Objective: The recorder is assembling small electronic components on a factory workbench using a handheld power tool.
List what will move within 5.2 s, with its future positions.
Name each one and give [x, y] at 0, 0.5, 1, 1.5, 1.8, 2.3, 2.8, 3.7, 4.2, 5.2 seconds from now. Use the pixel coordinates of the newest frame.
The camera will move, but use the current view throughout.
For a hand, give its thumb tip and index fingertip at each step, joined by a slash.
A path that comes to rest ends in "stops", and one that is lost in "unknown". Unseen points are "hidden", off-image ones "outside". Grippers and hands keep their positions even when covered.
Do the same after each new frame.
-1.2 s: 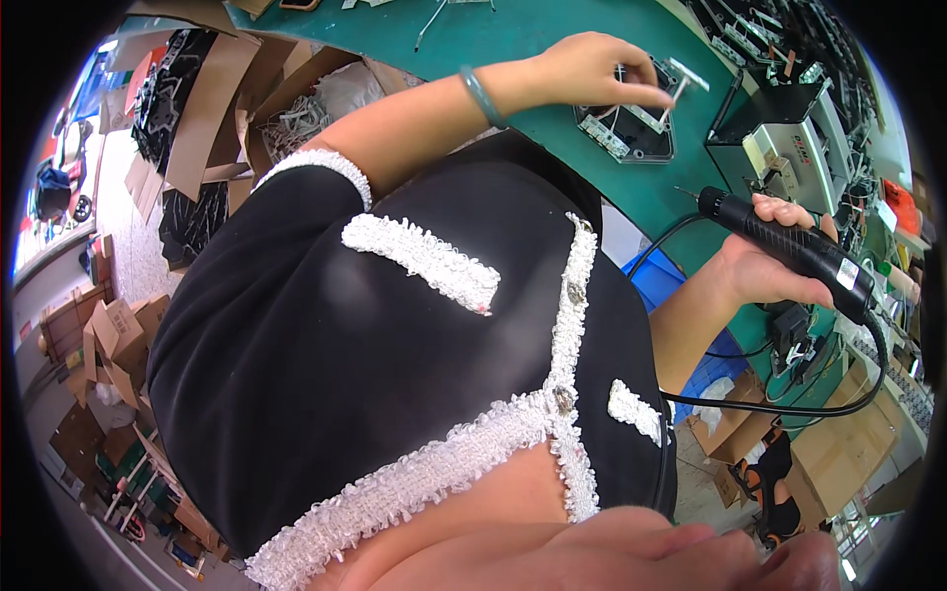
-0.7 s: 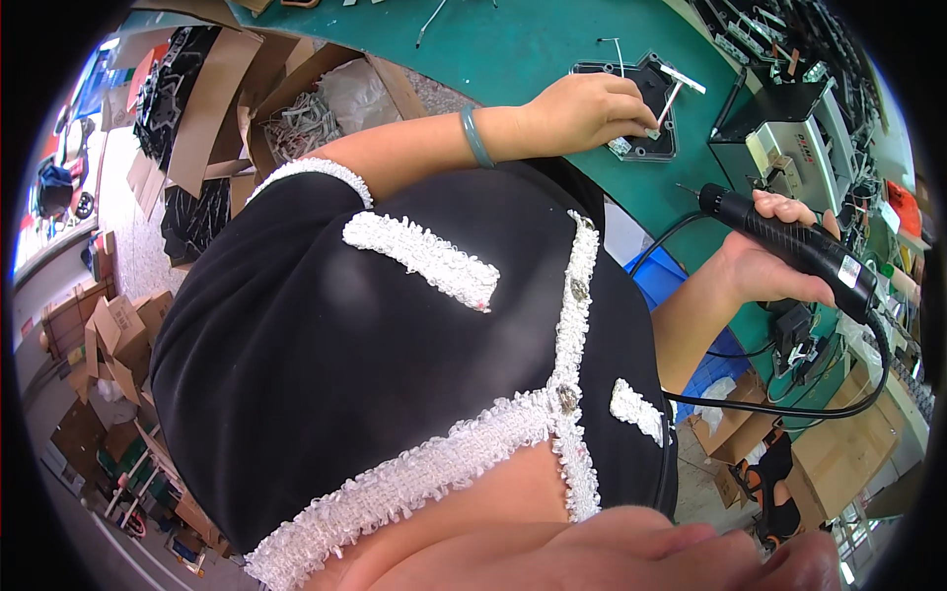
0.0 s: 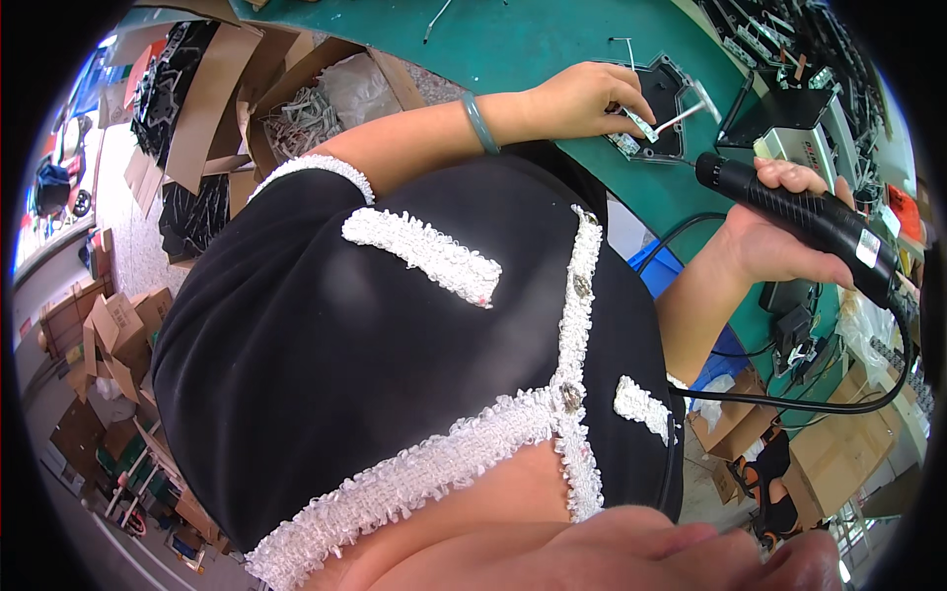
black corded electric screwdriver: [799, 216] [801, 199] [790, 184] [783, 168] [777, 151] [771, 146] [856, 249] [793, 166] [787, 159] [786, 147]
black polygonal base plate: [651, 112] [651, 112] [651, 112] [651, 112] [651, 112] [651, 112] [673, 128] [668, 121] stops
right hand: [841, 313]/[834, 179] [851, 299]/[833, 157] [846, 286]/[820, 139] [843, 260]/[806, 117] [834, 221]/[784, 94] [824, 216]/[770, 90] [891, 327]/[888, 239] [861, 267]/[819, 116] [856, 261]/[815, 112] [850, 237]/[802, 98]

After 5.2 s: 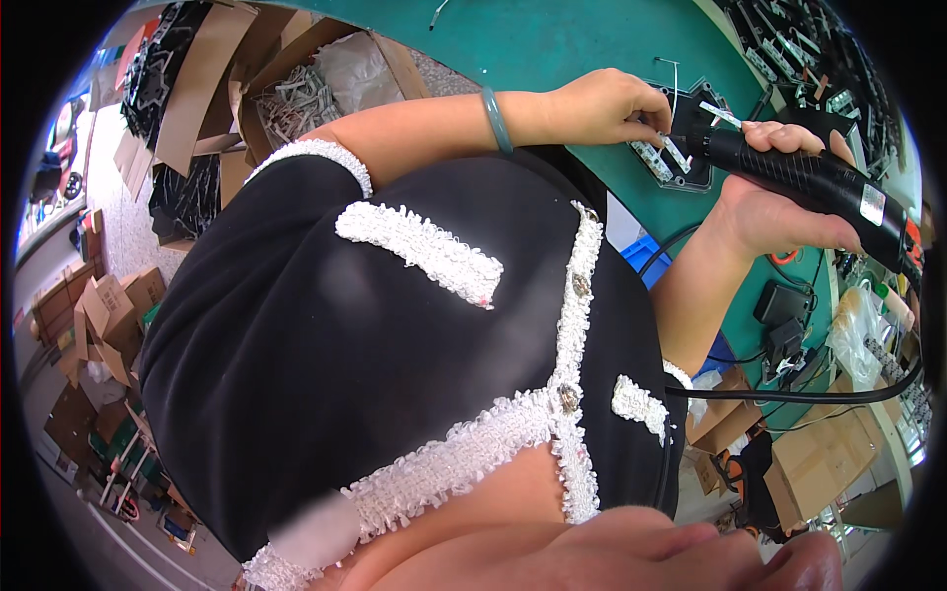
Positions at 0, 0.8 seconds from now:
black corded electric screwdriver: [805, 182] [787, 147]
right hand: [854, 281]/[828, 135] [840, 220]/[782, 86]

